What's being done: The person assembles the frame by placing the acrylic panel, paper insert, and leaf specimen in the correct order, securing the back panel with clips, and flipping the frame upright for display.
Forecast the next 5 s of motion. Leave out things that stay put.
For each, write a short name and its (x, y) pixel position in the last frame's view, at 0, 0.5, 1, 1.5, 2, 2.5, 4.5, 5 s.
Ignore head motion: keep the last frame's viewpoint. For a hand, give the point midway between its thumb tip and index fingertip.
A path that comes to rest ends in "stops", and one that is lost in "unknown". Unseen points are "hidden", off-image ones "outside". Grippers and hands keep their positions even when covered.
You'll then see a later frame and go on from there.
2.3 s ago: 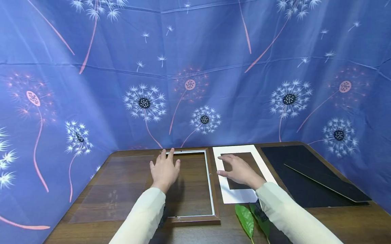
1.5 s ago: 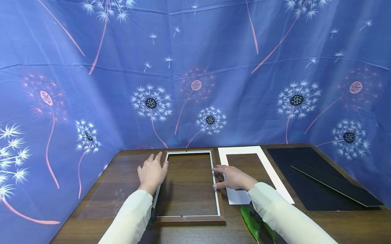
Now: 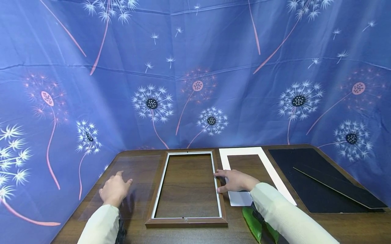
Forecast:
left hand: (128, 178) (115, 185) (105, 193) (102, 198) (102, 201) (102, 202) unknown

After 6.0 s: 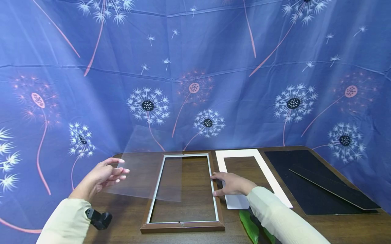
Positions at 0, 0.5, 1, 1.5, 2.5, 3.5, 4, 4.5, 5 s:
clear acrylic panel: (152, 164) (167, 168) (178, 174) (184, 183) (184, 186) stops
left hand: (125, 169) (141, 173) (153, 178) (160, 183) (160, 190) (161, 196) stops

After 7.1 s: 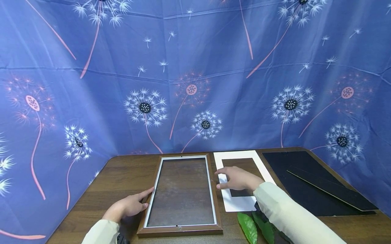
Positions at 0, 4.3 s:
white paper mat insert: (247, 178) (255, 173)
brown wooden picture frame: (181, 192) (191, 192)
left hand: (154, 199) (164, 202)
right hand: (220, 184) (284, 168)

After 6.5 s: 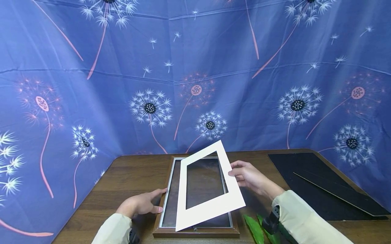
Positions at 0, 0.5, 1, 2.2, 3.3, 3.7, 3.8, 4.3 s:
white paper mat insert: (206, 183) (196, 184) (196, 183) (195, 189) (200, 188) stops
right hand: (232, 172) (224, 178) (224, 180) (228, 188) (232, 189) (232, 189) (233, 189) (238, 187)

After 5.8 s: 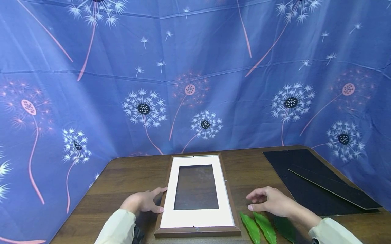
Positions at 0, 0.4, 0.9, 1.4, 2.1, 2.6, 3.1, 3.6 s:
light green leaf: (250, 228) (250, 228) (250, 228) (248, 227) (246, 228) (245, 227) (245, 223) (245, 218)
right hand: (254, 206) (255, 214) (254, 224) (254, 230) (255, 237) (252, 240) unknown

